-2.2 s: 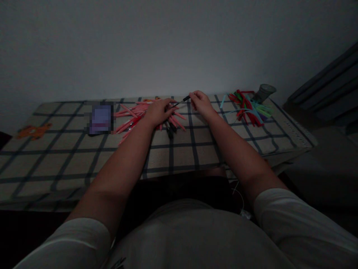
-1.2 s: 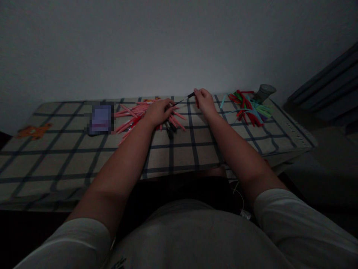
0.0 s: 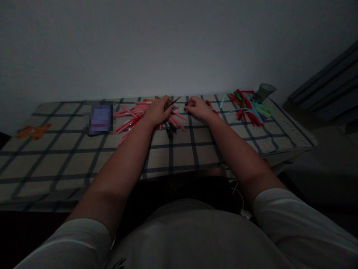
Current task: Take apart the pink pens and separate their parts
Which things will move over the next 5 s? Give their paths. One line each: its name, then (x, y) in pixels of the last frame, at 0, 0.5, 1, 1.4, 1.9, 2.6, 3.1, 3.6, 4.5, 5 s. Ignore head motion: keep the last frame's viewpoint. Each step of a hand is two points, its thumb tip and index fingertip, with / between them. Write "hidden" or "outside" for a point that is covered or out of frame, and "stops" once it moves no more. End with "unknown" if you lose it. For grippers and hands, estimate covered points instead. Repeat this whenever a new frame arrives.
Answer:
black pen grip with silver tip: (186, 106) (191, 104) (191, 107) (195, 105) hidden hidden (195, 106) stops
right hand: (185, 108)/(186, 106) (191, 107)/(191, 101) (193, 111)/(190, 106) (196, 109)/(195, 105) (186, 97)/(185, 100) (182, 100)/(184, 102) (191, 96)/(190, 96) (192, 110)/(187, 106) (194, 111)/(189, 108) (194, 108)/(190, 105)

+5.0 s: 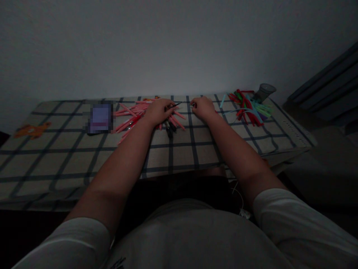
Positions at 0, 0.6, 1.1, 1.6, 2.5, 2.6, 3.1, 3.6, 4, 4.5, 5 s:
pink pen barrel: (168, 108) (168, 107) (168, 107) (168, 107) (169, 105) (169, 105) (170, 104) (171, 101) (170, 98) (170, 102) (170, 103)
thin black ink refill: (176, 105) (177, 102) (177, 104) (179, 102) (198, 90) (197, 93) (193, 108) (191, 111) (193, 110) stops
left hand: (176, 109)/(176, 107) (175, 107)/(175, 104) (176, 108)/(179, 104) (176, 107)/(177, 105) (174, 106)/(176, 100) (174, 106)/(175, 100) (174, 106)/(176, 100) (174, 104)/(177, 97) (172, 100)/(175, 94) (174, 105)/(176, 101) (174, 105)/(175, 104)
right hand: (195, 108)/(190, 105) (187, 101)/(184, 100) (177, 105)/(175, 106) (179, 99)/(181, 101) (191, 86)/(193, 90) (193, 91)/(194, 92) (191, 109)/(194, 110) (196, 113)/(197, 113) (196, 111)/(197, 112) (195, 110)/(197, 111) (195, 108)/(196, 110)

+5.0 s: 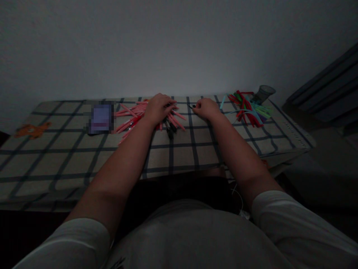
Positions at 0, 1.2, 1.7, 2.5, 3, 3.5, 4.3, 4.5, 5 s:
thin black ink refill: (193, 108) (193, 108) (192, 108) (192, 109) (191, 109) (190, 104) (192, 96) (194, 95) (191, 99)
left hand: (174, 106)/(175, 105) (168, 104)/(171, 99) (169, 104)/(170, 98) (170, 103)/(170, 98) (173, 104)/(171, 100) (172, 104)/(172, 97) (176, 105)/(175, 100) (176, 108)/(177, 103) (177, 108)/(178, 106)
right hand: (195, 109)/(196, 110) (193, 110)/(194, 112) (195, 110)/(195, 111) (195, 111)/(195, 112) (196, 111)/(195, 112) (195, 106)/(193, 107) (185, 97)/(190, 102) (185, 94)/(189, 98) (183, 94)/(185, 100)

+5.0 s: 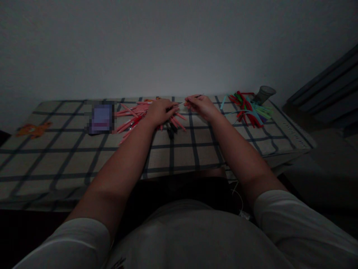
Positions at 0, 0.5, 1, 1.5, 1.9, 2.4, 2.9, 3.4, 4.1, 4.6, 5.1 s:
thin black ink refill: (191, 99) (190, 101) (183, 102) (180, 105) stops
right hand: (183, 94)/(186, 101) (180, 102)/(183, 105) (182, 101)/(187, 99) (181, 105)/(183, 103) (180, 103)/(184, 105) (180, 103)/(185, 105) (180, 106)/(180, 104) (197, 106)/(192, 103) (195, 109)/(192, 108) (195, 110)/(193, 110) (187, 101)/(185, 100)

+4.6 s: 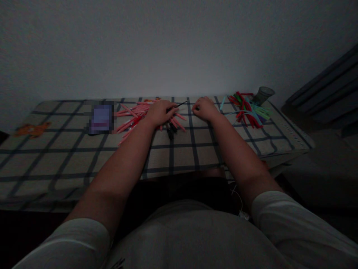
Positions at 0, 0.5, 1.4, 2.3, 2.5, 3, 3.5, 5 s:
black pen grip with silver tip: (196, 108) (196, 108) (196, 108) (196, 108) (196, 108) (196, 108) (196, 108) (195, 96)
right hand: (195, 110)/(192, 111) (187, 101)/(185, 101) (188, 100)/(186, 99) (187, 102)/(185, 100) (185, 105)/(184, 104) (184, 107)/(182, 100) (199, 101)/(194, 99) (191, 97)/(195, 97)

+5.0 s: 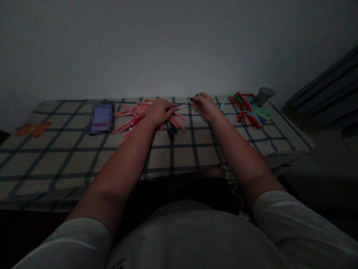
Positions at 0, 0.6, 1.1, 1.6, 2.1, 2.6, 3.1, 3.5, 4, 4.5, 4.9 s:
black pen grip with silver tip: (195, 96) (195, 96) (194, 98) (193, 99) (191, 99) (188, 103) (186, 105) (185, 106) (184, 108) (182, 104) (181, 101)
right hand: (192, 98)/(195, 98) (191, 97)/(195, 97) (188, 99)/(195, 99) (186, 100)/(193, 99) (185, 101)/(193, 99) (184, 105)/(189, 101) (183, 108)/(188, 103) (182, 110)/(190, 105) (180, 103)/(186, 111) unknown

